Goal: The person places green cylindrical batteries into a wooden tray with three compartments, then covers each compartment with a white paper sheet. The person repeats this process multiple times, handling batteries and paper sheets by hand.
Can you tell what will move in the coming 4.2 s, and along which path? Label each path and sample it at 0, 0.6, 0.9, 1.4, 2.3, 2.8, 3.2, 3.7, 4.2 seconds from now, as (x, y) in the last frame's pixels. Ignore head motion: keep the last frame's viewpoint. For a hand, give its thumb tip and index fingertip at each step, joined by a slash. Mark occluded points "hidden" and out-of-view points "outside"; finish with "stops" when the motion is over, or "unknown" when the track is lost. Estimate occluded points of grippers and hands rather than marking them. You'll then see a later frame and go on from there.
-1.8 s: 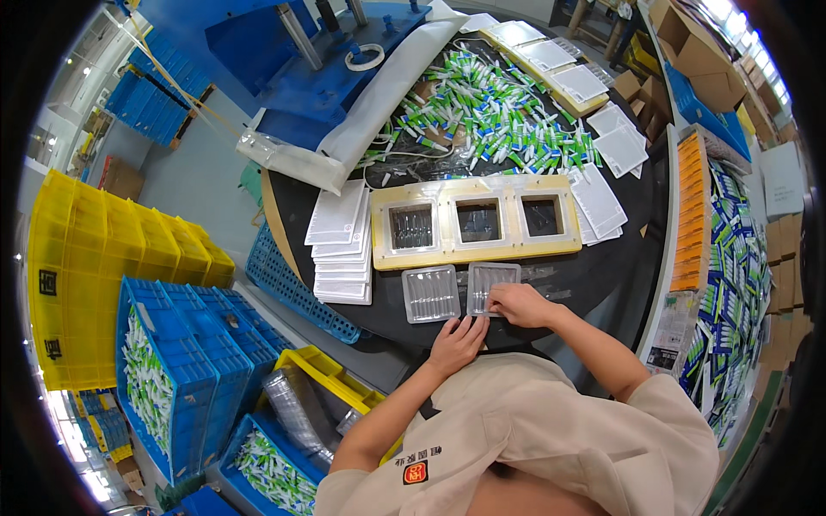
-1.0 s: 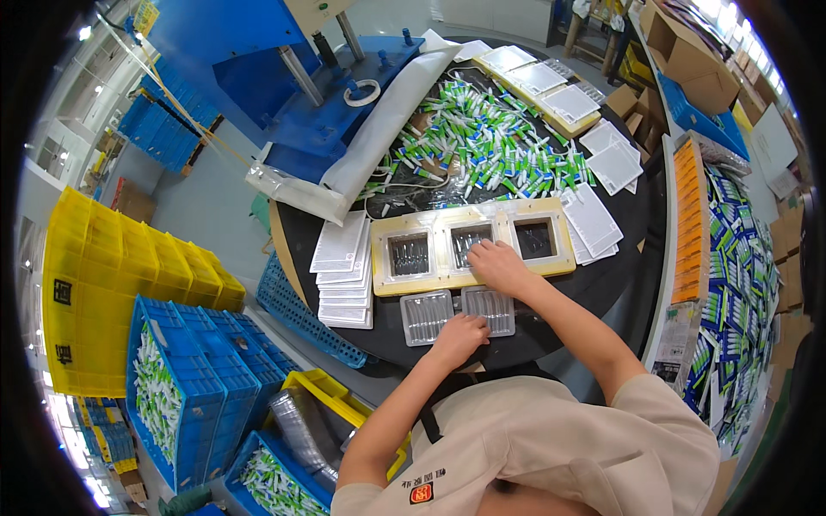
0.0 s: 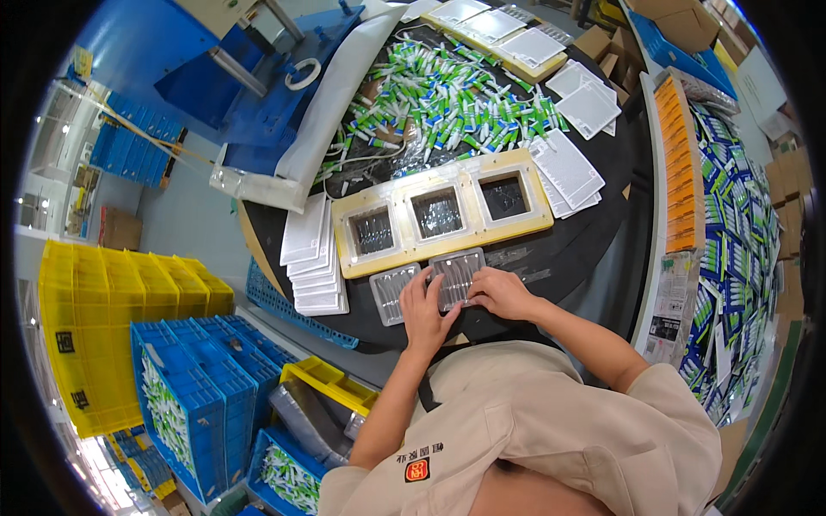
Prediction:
clear plastic blister tray: (458, 279) (463, 278) (509, 193) (501, 197) stops
green tube with white cap: hidden hidden hidden hidden (328, 213) (348, 221) stops
green tube with white cap: hidden hidden hidden hidden (370, 169) (360, 222) (350, 218) stops
left hand: (458, 304)/(445, 278) (454, 307)/(419, 279) (455, 309)/(437, 282) (436, 287)/(426, 264) (350, 240)/(346, 221) (377, 261)/(370, 243) (382, 266)/(371, 245) (385, 268)/(370, 244) (338, 173)/(339, 152)
right hand: (475, 303)/(473, 299) (493, 268)/(490, 265) (529, 209)/(527, 202) (521, 222)/(517, 219) (393, 182)/(389, 173) (394, 245)/(384, 233) (380, 213)/(375, 204) (375, 245)/(372, 232) (379, 132)/(389, 130)

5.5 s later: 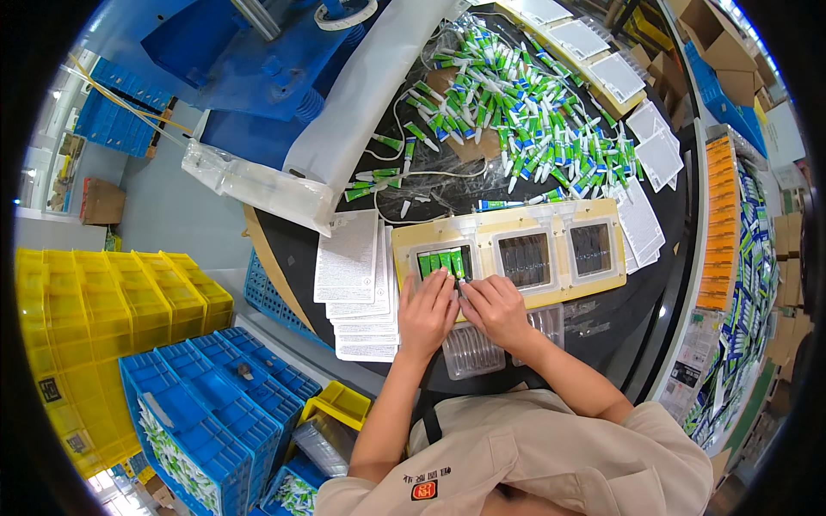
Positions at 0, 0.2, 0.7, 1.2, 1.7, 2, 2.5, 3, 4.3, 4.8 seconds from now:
green tube with white cap: (498, 205) (498, 205) (498, 205) (495, 202) (471, 264) (465, 260) (466, 271) stops
green tube with white cap: hidden hidden hidden hidden hidden hidden hidden (428, 226) (535, 256) (535, 256)
green tube with white cap: hidden hidden hidden hidden hidden hidden (387, 139) (542, 263) (543, 254) (543, 254)
left hand: (453, 294)/(449, 277) (451, 298)/(447, 279) (465, 306)/(462, 281) (464, 306)/(461, 280) (463, 305)/(461, 279) (460, 305)/(457, 278) (356, 180)/(348, 165) (410, 239)/(402, 225) (506, 181)/(495, 177) (485, 243)/(481, 232)
right hand: (465, 300)/(466, 288) (483, 273)/(483, 261) (504, 205)/(507, 200) (509, 199)/(503, 192) (477, 288)/(475, 274) (467, 278)/(467, 265) (411, 164)/(406, 159) (518, 272)/(522, 261) (521, 190)/(521, 188) (545, 272)/(547, 263)

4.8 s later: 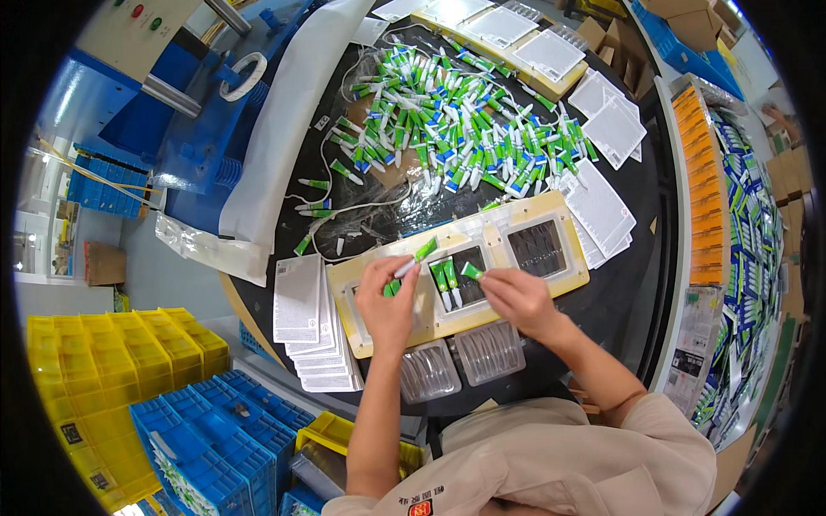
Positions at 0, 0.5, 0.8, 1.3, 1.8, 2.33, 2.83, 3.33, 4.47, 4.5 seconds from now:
green tube with white cap: (417, 257) (460, 271) stops
left hand: (415, 267)/(408, 258) (464, 306)/(473, 288) (485, 299)/(484, 279) (481, 290)/(464, 272) (461, 291)/(456, 274) (454, 307)/(458, 276) (456, 305)/(462, 275) (446, 259)/(443, 242) (479, 249)/(482, 235) (483, 253)/(485, 238)
right hand: (488, 285)/(486, 276) (493, 222)/(499, 215) (498, 182)/(507, 176) (496, 276)/(497, 263) (488, 283)/(485, 271) (482, 302)/(484, 293) (488, 296)/(485, 286) (499, 207)/(492, 198) (529, 179)/(527, 178) (528, 180)/(526, 178)

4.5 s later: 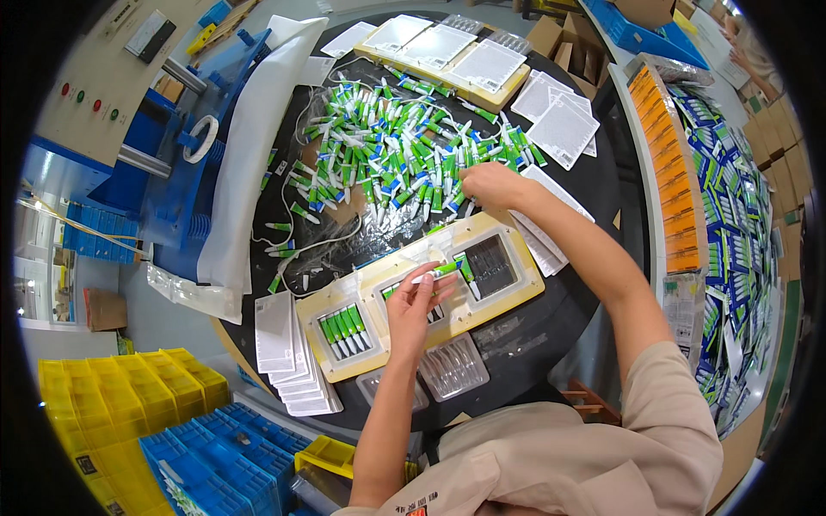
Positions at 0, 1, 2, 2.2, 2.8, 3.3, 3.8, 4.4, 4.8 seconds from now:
green tube with white cap: (438, 272) (475, 262) stops
green tube with white cap: (460, 197) (489, 258) stops
green tube with white cap: hidden hidden (507, 250) (496, 256) stops
green tube with white cap: hidden hidden (420, 205) (423, 233) (501, 255) stops
white printed backing card: (563, 203) (563, 203) (563, 203) (563, 203) (563, 203) (563, 203) (563, 203) (563, 203) (546, 215)
left hand: (431, 275)/(434, 260) (486, 300)/(478, 275) (421, 218)/(411, 212) (425, 239)/(419, 228) (507, 281)/(513, 262) (508, 280)/(509, 269) (496, 290)/(499, 279) (305, 348)/(286, 335) (288, 356)/(265, 336)
right hand: (479, 195)/(476, 194) (496, 273)/(495, 261) (520, 259)/(519, 250) (511, 283)/(506, 271) (550, 268)/(543, 257) (516, 274)/(515, 260) (512, 276)/(513, 263) (505, 266)/(502, 246) (576, 241)/(557, 215)

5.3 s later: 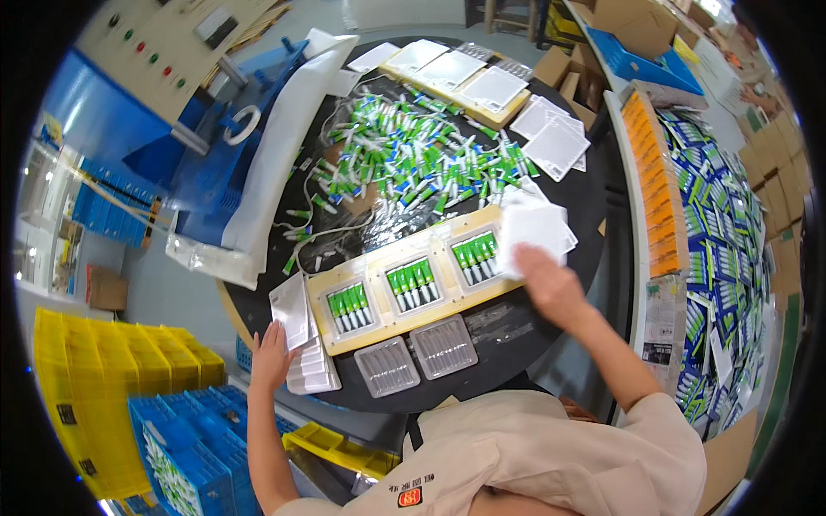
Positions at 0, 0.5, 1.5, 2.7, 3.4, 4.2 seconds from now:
white printed backing card: (532, 240) (486, 269) (482, 265) (486, 260) (478, 269) (478, 269)
white printed backing card: (290, 311) (355, 312) (352, 312) (351, 313) (357, 307) (363, 309)
white printed backing card: hidden (539, 225) (539, 225) (553, 222) (421, 289) (427, 286)
left hand: (294, 353)/(279, 327) (349, 355)/(350, 327) (382, 354)/(357, 327) (511, 288)/(492, 243) (381, 351)/(352, 316) (388, 311)/(362, 278)
right hand: (532, 282)/(521, 257) (493, 312)/(471, 297) (500, 307)/(476, 303) (570, 248)/(559, 227) (430, 328)/(414, 307) (399, 306)/(394, 267)

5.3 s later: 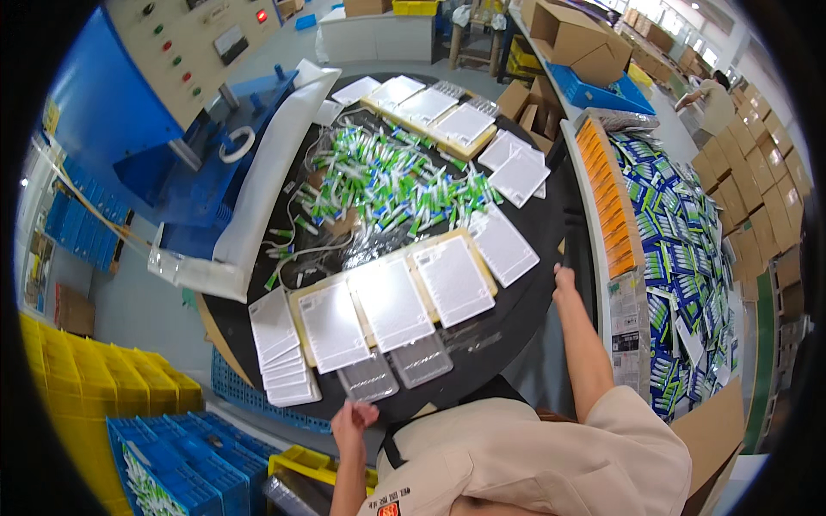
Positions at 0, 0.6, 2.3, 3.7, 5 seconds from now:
round black turntable: (365, 222) (373, 218) (385, 231) stops
clear plastic blister tray: hidden hidden (428, 358) (424, 307) (403, 298)
clear plastic blister tray: hidden hidden (368, 382) (365, 380) (341, 320)
left hand: (345, 403)/(363, 406) (328, 421)/(348, 410) (298, 385)/(288, 375) (342, 391)/(340, 388) (426, 401)/(428, 388)
right hand: (553, 263)/(550, 267) (530, 272)/(518, 252) (578, 270)/(574, 269) (445, 335)/(445, 331) (436, 379)/(435, 375)

